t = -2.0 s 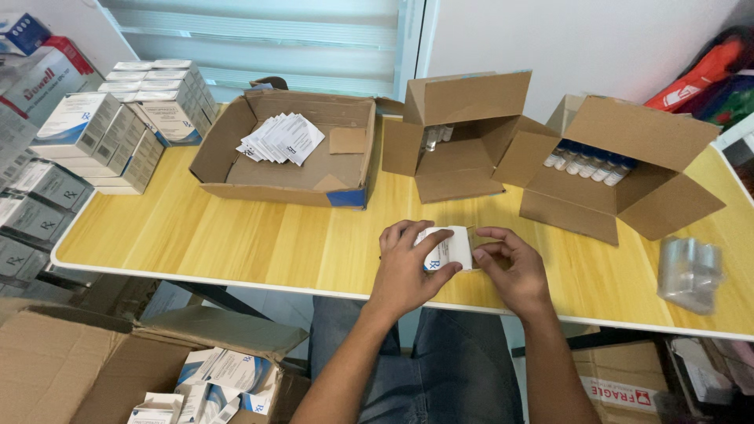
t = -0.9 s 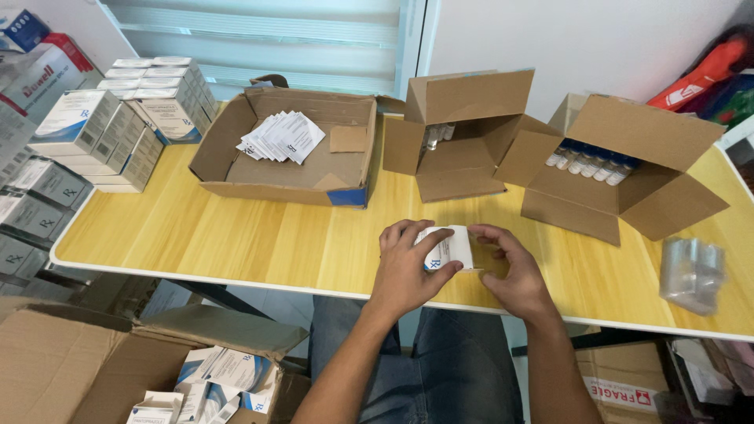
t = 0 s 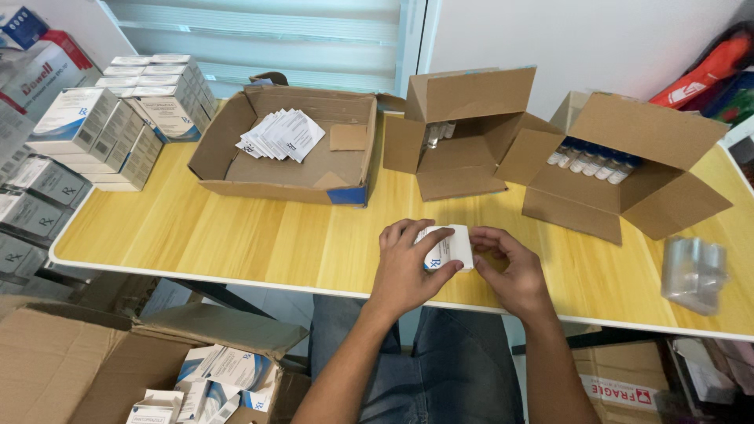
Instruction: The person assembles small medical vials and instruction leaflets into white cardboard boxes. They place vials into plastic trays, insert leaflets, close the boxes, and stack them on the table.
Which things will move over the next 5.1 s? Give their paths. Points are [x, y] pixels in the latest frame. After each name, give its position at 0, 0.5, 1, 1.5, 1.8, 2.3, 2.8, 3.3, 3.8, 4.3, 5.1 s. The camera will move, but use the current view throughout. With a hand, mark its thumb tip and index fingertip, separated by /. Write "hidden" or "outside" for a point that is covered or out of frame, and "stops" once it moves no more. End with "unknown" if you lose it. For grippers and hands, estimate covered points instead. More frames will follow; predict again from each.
left hand: [460, 267]/[449, 231] [459, 267]/[448, 232] [459, 267]/[448, 232] [459, 267]/[448, 232] [459, 267]/[448, 232] [462, 272]/[453, 234] [464, 275]/[447, 220] [455, 271]/[435, 234] [449, 256]/[419, 216] [424, 234]/[422, 218] [435, 240]/[429, 228]
right hand: [473, 259]/[474, 232] [473, 258]/[473, 234] [474, 258]/[473, 234] [474, 258]/[472, 235] [474, 259]/[473, 235] [475, 260]/[477, 238] [475, 269]/[477, 246] [488, 265]/[506, 235] [502, 249]/[515, 231] [508, 246]/[506, 216] [484, 255]/[497, 219]

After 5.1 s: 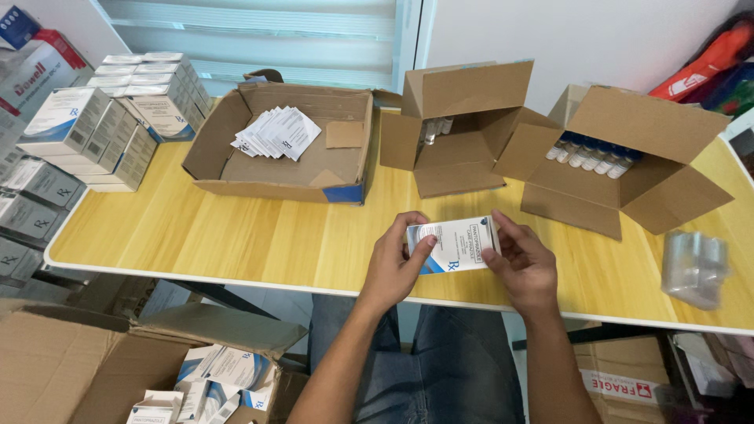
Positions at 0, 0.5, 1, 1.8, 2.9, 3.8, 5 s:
left hand: [432, 237]/[426, 224] [431, 239]/[427, 226] [451, 256]/[435, 233] [446, 273]/[422, 221] [441, 266]/[428, 211] [441, 264]/[423, 207] [436, 262]/[419, 208]
right hand: [483, 251]/[496, 215] [494, 242]/[495, 210] [502, 237]/[487, 217] [483, 250]/[504, 202] [496, 244]/[497, 220] [495, 245]/[493, 239] [488, 251]/[487, 244]

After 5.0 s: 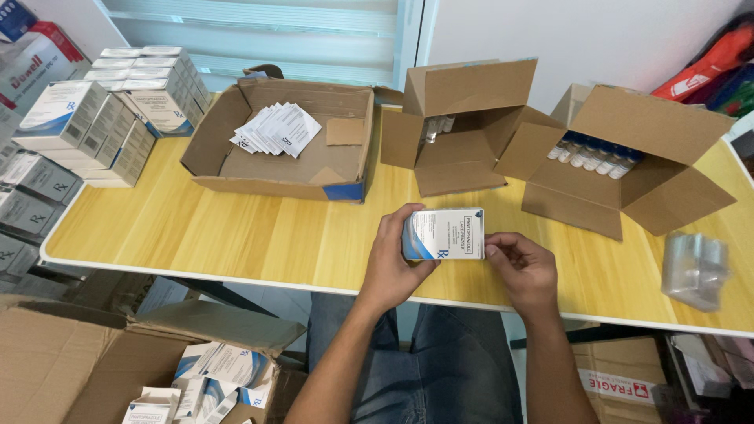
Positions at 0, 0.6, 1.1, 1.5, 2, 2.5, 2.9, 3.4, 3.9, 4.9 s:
white and blue medicine box: [444, 234] [446, 234] [446, 235] [446, 234] [446, 234] [447, 235] [448, 234] [476, 230] [466, 234] [451, 230]
left hand: [436, 261]/[420, 207] [438, 261]/[420, 206] [438, 262]/[421, 206] [439, 262]/[420, 207] [438, 263]/[420, 207] [438, 262]/[420, 206] [442, 262]/[417, 201] [455, 287]/[441, 222] [456, 280]/[441, 220] [453, 279]/[421, 200]
right hand: [488, 250]/[487, 243] [487, 249]/[486, 244] [488, 248]/[486, 243] [488, 248]/[486, 245] [487, 248]/[487, 244] [489, 248]/[487, 244] [491, 251]/[494, 246] [509, 234]/[516, 219] [459, 281]/[495, 207] [457, 275]/[476, 215]

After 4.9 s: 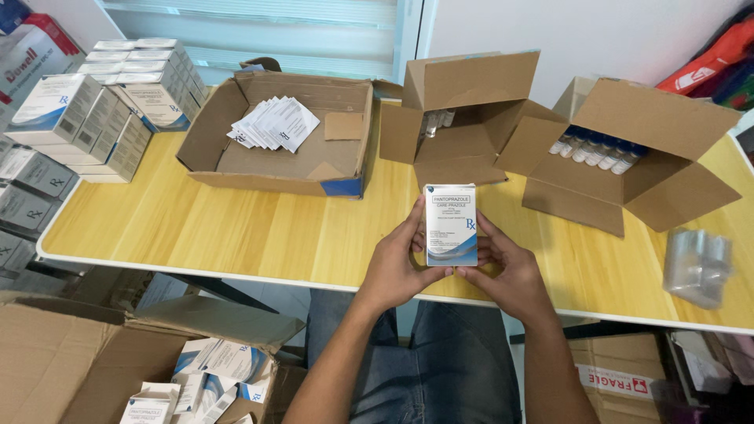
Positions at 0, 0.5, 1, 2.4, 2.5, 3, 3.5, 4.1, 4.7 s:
white and blue medicine box: [450, 225] [448, 225] [451, 223] [264, 207] [239, 217] [190, 229] [151, 181] [144, 146] [157, 143]
left hand: [452, 274]/[420, 194] [447, 259]/[419, 194] [450, 273]/[419, 191] [243, 255]/[195, 247] [215, 258]/[158, 248] [181, 263]/[106, 263] [132, 215]/[53, 212] [137, 182]/[92, 186] outside/[127, 412]
right hand: [456, 270]/[476, 210] [462, 258]/[475, 213] [461, 258]/[477, 210] [261, 271]/[257, 216] [228, 274]/[211, 225] [182, 276]/[170, 252] [174, 289]/[156, 258] [177, 284]/[164, 260] outside/[114, 423]

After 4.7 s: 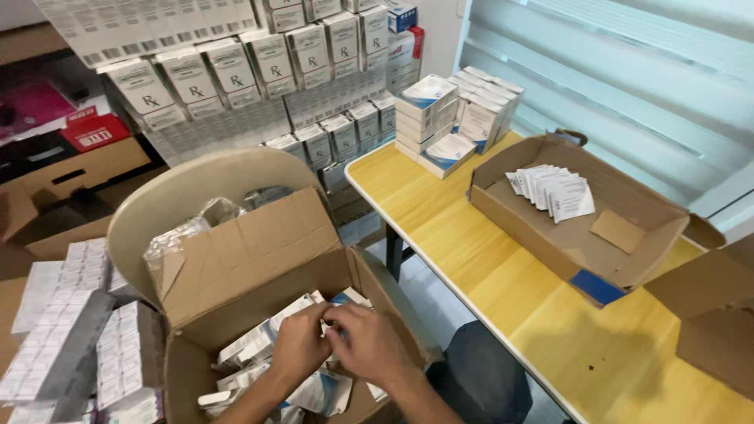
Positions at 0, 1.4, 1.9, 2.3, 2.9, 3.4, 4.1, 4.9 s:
white and blue medicine box: hidden [559, 315] [740, 416] [730, 394] [700, 383] [697, 375] [694, 373] [692, 384]
left hand: [332, 332]/[331, 316] [555, 346]/[514, 255] outside/[744, 357] outside/[746, 391] outside/[692, 381] [662, 413]/[684, 376] [658, 407]/[682, 377] outside/[682, 393]
right hand: [335, 332]/[334, 320] [605, 350]/[658, 315] outside outside outside/[729, 420] outside/[711, 423] outside outside

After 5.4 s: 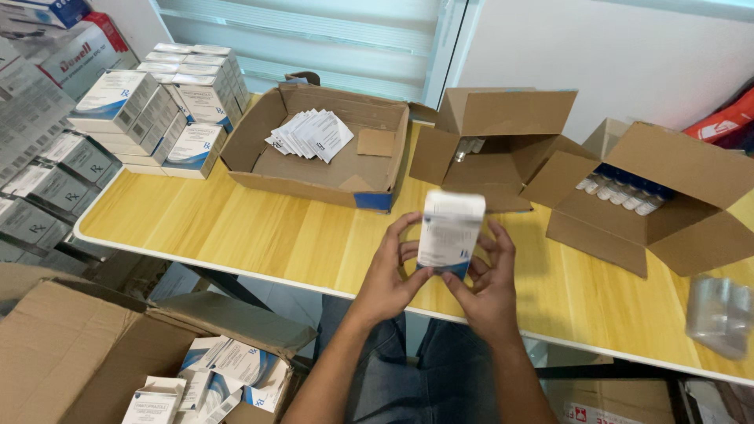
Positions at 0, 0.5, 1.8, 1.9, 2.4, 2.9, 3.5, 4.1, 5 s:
white and blue medicine box: [449, 234] [445, 244] [363, 249] stops
clear plastic tray: [719, 316] [719, 316] [719, 316] [719, 316] [739, 311] [646, 286] [586, 288] [510, 256] [510, 256]
left hand: [434, 272]/[422, 219] [429, 257]/[423, 228] [591, 280]/[601, 247] [662, 293]/[678, 259] [729, 336]/[729, 304] [611, 323]/[604, 295] [566, 317]/[557, 264] [514, 209]/[510, 175] [439, 132]/[450, 76]
right hand: [449, 274]/[487, 230] [449, 265]/[455, 249] [582, 271]/[604, 251] [651, 286]/[680, 269] [721, 331]/outside [632, 305]/[648, 282] [559, 312]/[592, 286] [665, 224]/outside [696, 220]/[708, 220]

